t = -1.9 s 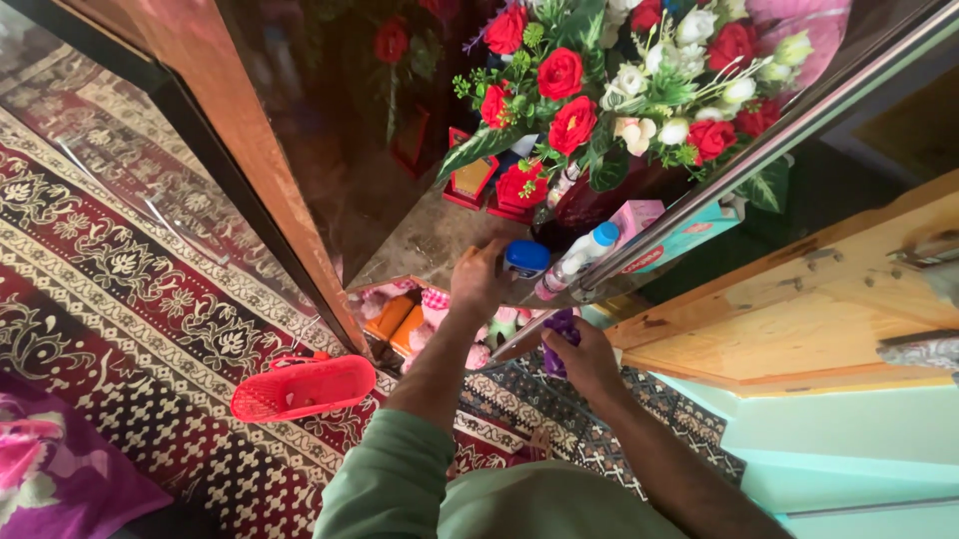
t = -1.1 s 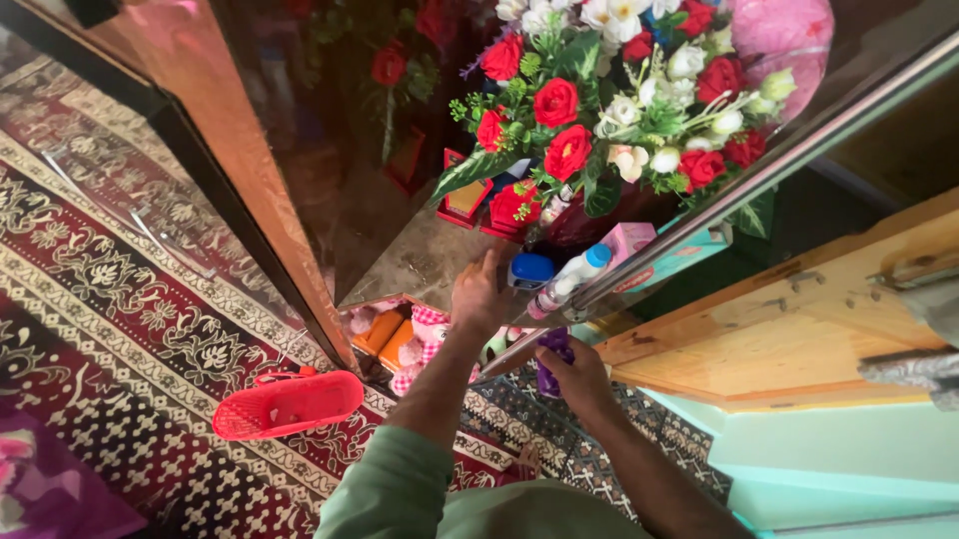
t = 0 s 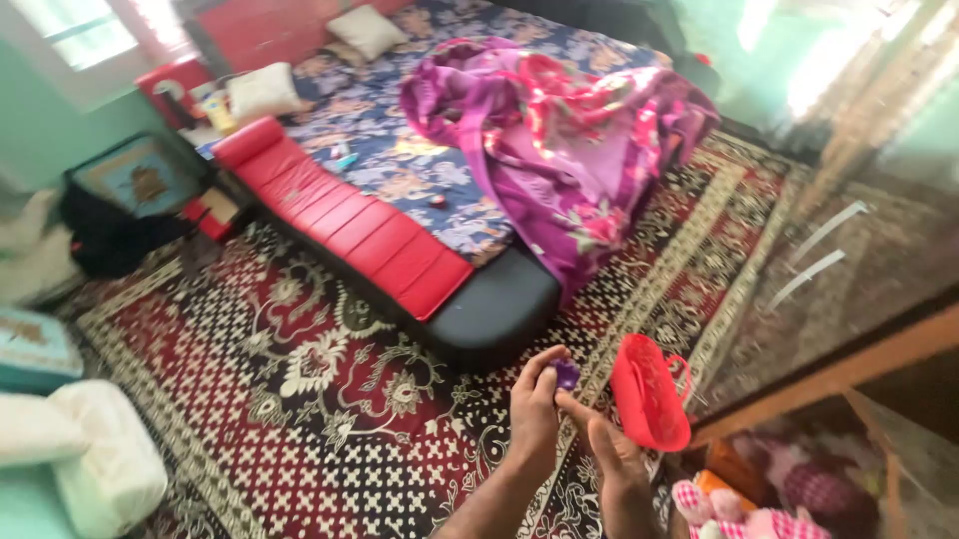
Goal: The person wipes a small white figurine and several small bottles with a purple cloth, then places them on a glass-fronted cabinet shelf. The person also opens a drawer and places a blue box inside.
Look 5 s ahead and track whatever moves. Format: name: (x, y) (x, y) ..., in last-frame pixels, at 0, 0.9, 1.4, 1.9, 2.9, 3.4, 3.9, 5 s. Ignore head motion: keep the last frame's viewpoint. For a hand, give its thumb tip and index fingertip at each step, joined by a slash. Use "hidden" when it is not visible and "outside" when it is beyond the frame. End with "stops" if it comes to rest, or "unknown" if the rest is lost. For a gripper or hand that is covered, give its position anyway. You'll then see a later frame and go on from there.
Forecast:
purple cloth: (565, 374) (243, 310) (194, 198) (181, 156) (292, 138) (364, 167) (301, 124) (103, 72)
small teal bottle with white cap: (345, 162) (345, 162) (345, 162) (345, 162) (345, 162) (372, 166) (310, 125) (131, 106)
left hand: (554, 370)/(569, 351) (187, 303)/(238, 293) (118, 176)/(169, 175) (124, 135)/(154, 139) (266, 117)/(272, 124) (295, 141)/(298, 147) (278, 113)/(288, 117) (130, 118)/(159, 122)
right hand: (597, 420)/(570, 390) (249, 279)/(247, 280) (186, 177)/(184, 180) (176, 145)/(175, 146) (288, 133)/(290, 137) (358, 165)/(369, 170) (295, 120)/(302, 126) (86, 66)/(120, 75)

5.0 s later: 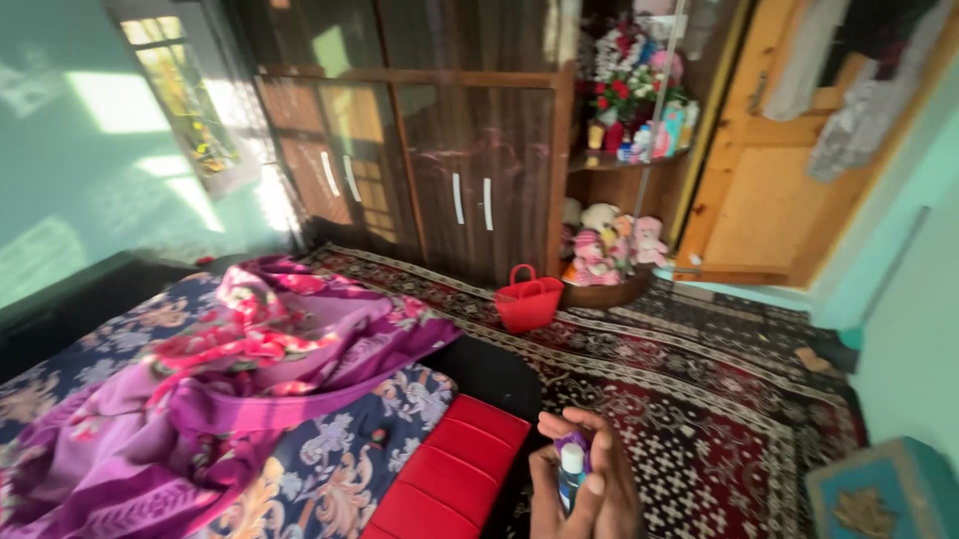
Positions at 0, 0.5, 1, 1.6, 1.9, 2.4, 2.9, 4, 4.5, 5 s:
purple cloth: (575, 442) (630, 378) (602, 437) (593, 414) (606, 415) (562, 431) (609, 401) hidden hidden hidden
small teal bottle with white cap: (571, 476) (608, 382) (587, 414) (581, 378) (586, 388) (569, 378) (588, 377) (750, 332) (749, 266) (696, 226)
left hand: (589, 477)/(567, 452) (636, 371)/(628, 350) (601, 374)/(627, 375) (592, 359)/(618, 368) (590, 360)/(618, 376) (569, 351)/(607, 370) (589, 371)/(601, 361) (774, 331)/(724, 306) (773, 254)/(753, 247) (710, 197)/(721, 213)
right hand: (591, 442)/(565, 422) (614, 396)/(613, 374) (613, 395)/(587, 404) (614, 388)/(590, 393) (604, 386)/(576, 395) (572, 394)/(577, 389) (599, 387)/(597, 382) (783, 349)/(758, 324) (772, 269)/(743, 279) (692, 247)/(686, 242)

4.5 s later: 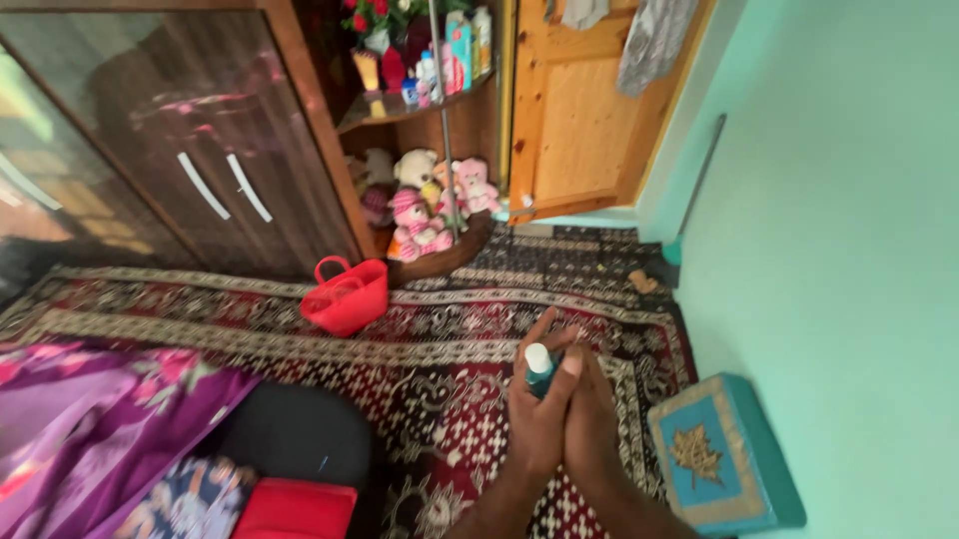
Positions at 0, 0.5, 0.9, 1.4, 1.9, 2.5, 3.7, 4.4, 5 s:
purple cloth: hidden hidden hidden (456, 154) (429, 109) (400, 94) (429, 89) (428, 57) (410, 74)
small teal bottle with white cap: (539, 373) (483, 279) (427, 199) (423, 119) (416, 111) (409, 86) (421, 87) (417, 77) (414, 78)
left hand: (566, 356)/(549, 318) (483, 240)/(511, 247) (437, 178)/(457, 194) (429, 112)/(437, 116) (425, 125)/(417, 109) (417, 119)/(408, 86) (410, 94)/(419, 86) (406, 83)/(421, 77) (420, 103)/(422, 85)
right hand: (575, 356)/(545, 365) (488, 291)/(485, 277) (455, 227)/(443, 211) (446, 135)/(443, 152) (423, 101)/(413, 105) (404, 120)/(389, 113) (420, 84)/(433, 66) (423, 59)/(431, 44) (413, 82)/(411, 58)

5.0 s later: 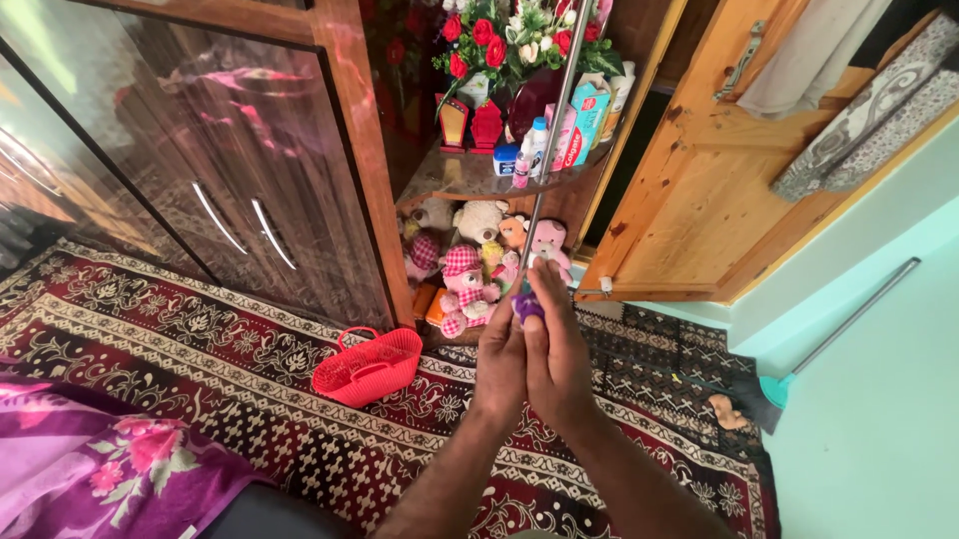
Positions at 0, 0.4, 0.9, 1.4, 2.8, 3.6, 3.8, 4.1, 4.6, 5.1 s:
purple cloth: (527, 307) (551, 313) (579, 298) (563, 315) (550, 306) (560, 335) (558, 329) (555, 319) (568, 340) (551, 377)
small teal bottle with white cap: (526, 289) (538, 286) (544, 312) (542, 338) hidden (547, 316) (546, 313) (531, 316) (542, 350) (511, 361)
left hand: (524, 316)/(529, 279) (522, 313)/(530, 280) (524, 319)/(539, 294) (525, 322)/(549, 348) (553, 350)/(561, 346) (537, 333)/(556, 320) (535, 333)/(559, 322) (524, 327)/(537, 305) (543, 352)/(556, 331) (511, 349)/(540, 352)
right hand: (531, 323)/(532, 275) (538, 312)/(558, 281) (574, 295)/(569, 282) (568, 278)/(544, 291) (505, 357)/(492, 344) (577, 336)/(570, 300) (563, 342)/(564, 297) (561, 335)/(547, 299) (566, 339)/(552, 324) (532, 352)/(502, 379)

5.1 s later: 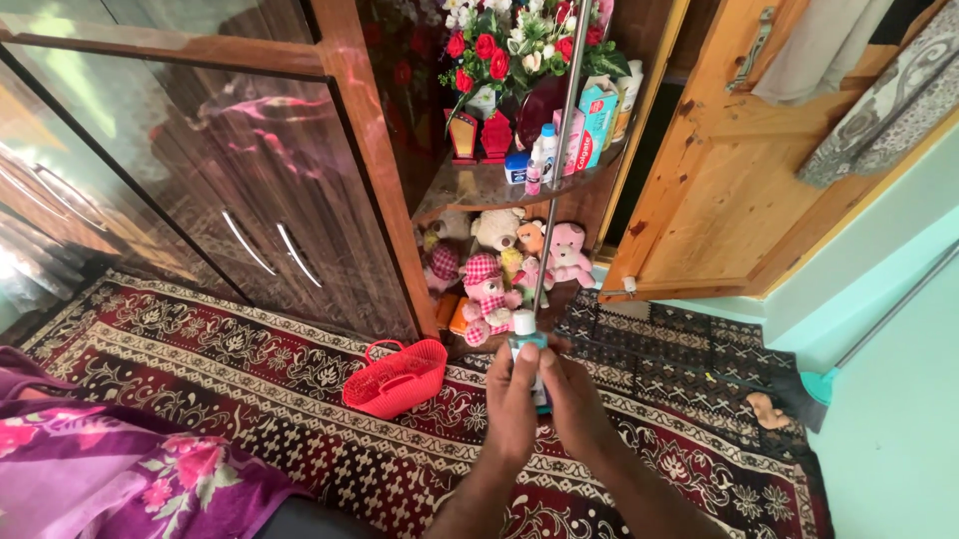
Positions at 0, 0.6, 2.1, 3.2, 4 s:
purple cloth: (569, 372) (550, 415) (541, 332) (565, 242) (545, 231)
small teal bottle with white cap: (529, 356) (539, 353) (494, 335) (517, 198) (520, 195)
left hand: (528, 344)/(558, 347) (538, 354)/(550, 344) (483, 329)/(510, 314) (522, 205)/(509, 195) (516, 210)/(499, 191)
right hand: (549, 348)/(521, 374) (540, 386)/(536, 398) (549, 311)/(542, 299) (556, 226)/(556, 225) (536, 215)/(533, 214)

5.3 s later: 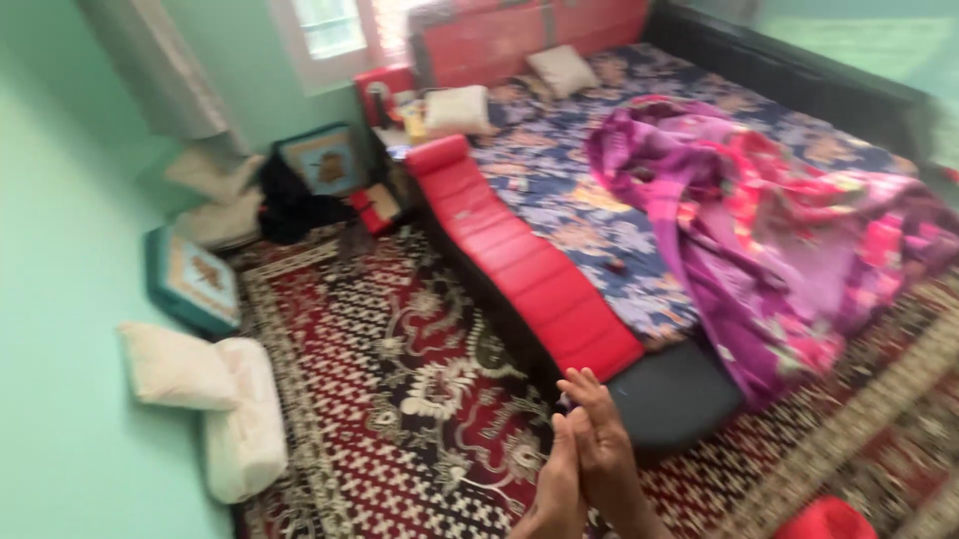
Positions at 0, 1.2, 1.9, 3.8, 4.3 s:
purple cloth: (565, 401) hidden (455, 110) (445, 36) (375, 80)
small dark bottle: hidden (514, 163) (514, 163) (462, 52) (393, 95)
left hand: (555, 415)/(587, 397) (406, 130)/(388, 127) (444, 102)/(440, 96) (460, 59)/(461, 49) (399, 74)/(394, 81)
right hand: (580, 410)/(564, 384) (413, 127)/(411, 126) (449, 104)/(452, 107) (445, 35)/(457, 34) (367, 81)/(388, 79)

